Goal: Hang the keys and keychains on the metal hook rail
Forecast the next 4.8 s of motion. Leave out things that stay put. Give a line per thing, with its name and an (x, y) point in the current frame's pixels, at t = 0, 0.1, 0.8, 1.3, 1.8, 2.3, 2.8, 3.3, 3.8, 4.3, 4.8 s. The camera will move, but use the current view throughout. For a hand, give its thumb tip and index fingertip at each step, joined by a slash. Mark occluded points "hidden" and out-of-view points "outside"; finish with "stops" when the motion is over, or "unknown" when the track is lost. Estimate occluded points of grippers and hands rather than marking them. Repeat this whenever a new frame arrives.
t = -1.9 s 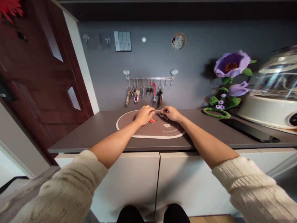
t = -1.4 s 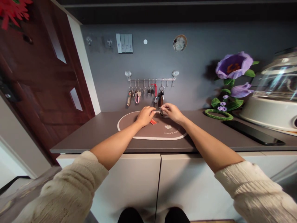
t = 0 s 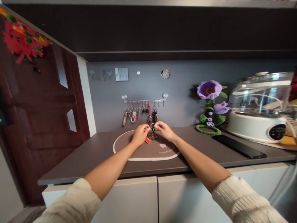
key with red tag: (148, 141) (148, 141) (148, 141) (148, 141) (148, 141) (148, 141) (148, 141) (148, 141) (145, 138) (144, 136) (144, 136)
bunch of black-headed keys: (153, 131) (154, 129) (161, 111) (161, 112) stops
left hand: (149, 128)/(150, 128) (148, 128)/(150, 128) (146, 128)/(147, 129) (145, 127)/(146, 129) (144, 127)/(146, 129) (143, 128)/(145, 129) (144, 132)/(144, 133) (145, 136)/(144, 138) (146, 132)/(146, 134) (147, 130)/(146, 131) (147, 128)/(145, 130)
right hand: (154, 126)/(155, 127) (156, 124)/(157, 126) (162, 107)/(162, 107) (162, 107)/(161, 108) (161, 109)/(161, 110) (162, 113)/(162, 113) (153, 128)/(152, 127) (150, 136)/(149, 136) (149, 134)/(148, 135) (147, 133)/(148, 133) (146, 132)/(148, 132)

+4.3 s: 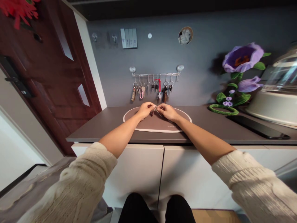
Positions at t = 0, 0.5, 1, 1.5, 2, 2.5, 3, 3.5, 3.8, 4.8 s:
key with red tag: (154, 111) (154, 111) (157, 110) (166, 104) (180, 87) (179, 82) (180, 87) (178, 86) stops
left hand: (157, 106)/(155, 107) (157, 104)/(155, 106) (158, 104)/(157, 105) (156, 106)/(156, 111) (159, 110)/(158, 114) (159, 111)/(158, 114) (159, 111)/(157, 114) (155, 111)/(156, 109) (154, 101)/(148, 88) (143, 112)/(132, 95)
right hand: (157, 109)/(157, 109) (156, 107)/(157, 108) (159, 106)/(160, 107) (167, 99)/(168, 102) (181, 85)/(181, 85) (180, 82)/(179, 81) (178, 86)/(178, 86) (179, 100)/(179, 99) (177, 95)/(177, 92) (170, 105)/(177, 90)

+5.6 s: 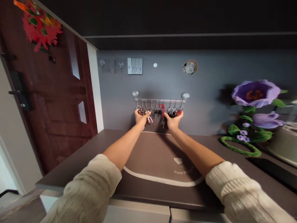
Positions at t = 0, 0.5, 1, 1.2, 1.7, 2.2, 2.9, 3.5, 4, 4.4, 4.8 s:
key with red tag: (179, 113) (186, 108) (175, 110) (170, 119) (156, 142) (156, 142) hidden hidden hidden hidden hidden
car key with dark brown strap: (169, 115) (174, 118) (180, 125) (180, 143) (177, 152) stops
keychain with tan strap: (140, 112) (136, 108) (145, 115) (147, 137) (141, 151) stops
keychain with pink loop: (149, 119) (147, 114) (146, 127) (137, 144) (141, 141) stops
small silver keys: (151, 114) (151, 114) (151, 114) (151, 114) (153, 112) (158, 111) hidden hidden hidden hidden hidden
small black-headed keys: (156, 112) (156, 112) (156, 112) (156, 112) (157, 111) (159, 104) hidden hidden hidden hidden hidden
small black-headed keys: (160, 112) (160, 112) (160, 112) (160, 112) (160, 111) (163, 102) hidden hidden hidden hidden hidden
keys with red strap: (163, 114) (163, 114) (163, 114) (163, 114) (163, 110) (166, 99) (162, 153) stops
left hand: (150, 112)/(141, 109) (146, 105)/(138, 104) (153, 121)/(150, 112) (150, 143)/(150, 136) (158, 112)/(156, 112) (161, 104)/(161, 104) (157, 134)/(152, 135) (130, 130)/(127, 151) (142, 125)/(135, 136) (142, 127)/(143, 129) (146, 138)/(148, 137)
right hand: (166, 113)/(181, 110) (176, 107)/(184, 107) (170, 116)/(172, 110) (167, 136)/(165, 128) (158, 114)/(161, 112) (161, 103)/(161, 104) (164, 138)/(166, 143) (179, 134)/(183, 155) (163, 125)/(161, 137) (152, 127)/(151, 126) (152, 136)/(150, 135)

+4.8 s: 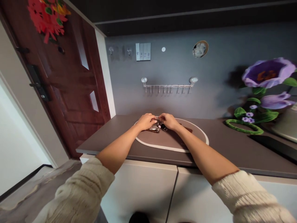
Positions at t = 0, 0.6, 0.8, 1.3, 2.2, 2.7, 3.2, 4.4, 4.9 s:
keychain with pink loop: (153, 123) (154, 124) (154, 123) (152, 121) (155, 111) (157, 116) (156, 122) (151, 115) (145, 101)
left hand: (156, 121)/(157, 121) (154, 120)/(156, 121) (153, 118)/(155, 119) (152, 113)/(153, 114) (152, 107)/(151, 109) (157, 112)/(154, 118) (157, 112)/(158, 113) (146, 104)/(148, 108) (138, 107)/(140, 110)
right hand: (161, 120)/(158, 119) (161, 122)/(159, 122) (160, 122)/(158, 122) (156, 117)/(155, 118) (160, 108)/(160, 110) (163, 106)/(162, 108) (160, 109)/(159, 110) (156, 105)/(157, 108) (150, 91)/(150, 93)

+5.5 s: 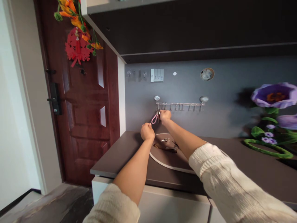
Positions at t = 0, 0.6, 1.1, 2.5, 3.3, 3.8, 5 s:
keys with small beige fob: hidden hidden (166, 140) (165, 139) (168, 137) (170, 134) (173, 132)
left hand: (150, 124)/(152, 126) (150, 124)/(152, 126) (161, 130)/(162, 130) (162, 134)/(162, 134) (164, 128)/(164, 128) (162, 127)/(162, 127) (165, 135)/(165, 136)
right hand: (160, 109)/(158, 111) (162, 113)/(161, 113) (170, 124)/(170, 123) (170, 140)/(168, 139) (167, 136)/(169, 136) (171, 130)/(171, 131) (174, 128)/(174, 130)

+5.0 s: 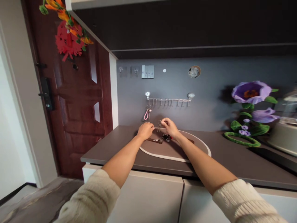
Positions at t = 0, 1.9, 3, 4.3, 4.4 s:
keychain with tan strap: (156, 141) (156, 141) (157, 141) (149, 138) (150, 139)
keys with small beige fob: (160, 125) (153, 111) stops
left hand: (154, 128)/(154, 129) (149, 129)/(149, 131) (159, 139)/(162, 136) (155, 129)/(156, 129) (155, 127)/(155, 127)
right hand: (161, 122)/(162, 123) (153, 107)/(154, 108) (167, 130)/(165, 131) (161, 132)/(159, 131) (160, 132)/(159, 131)

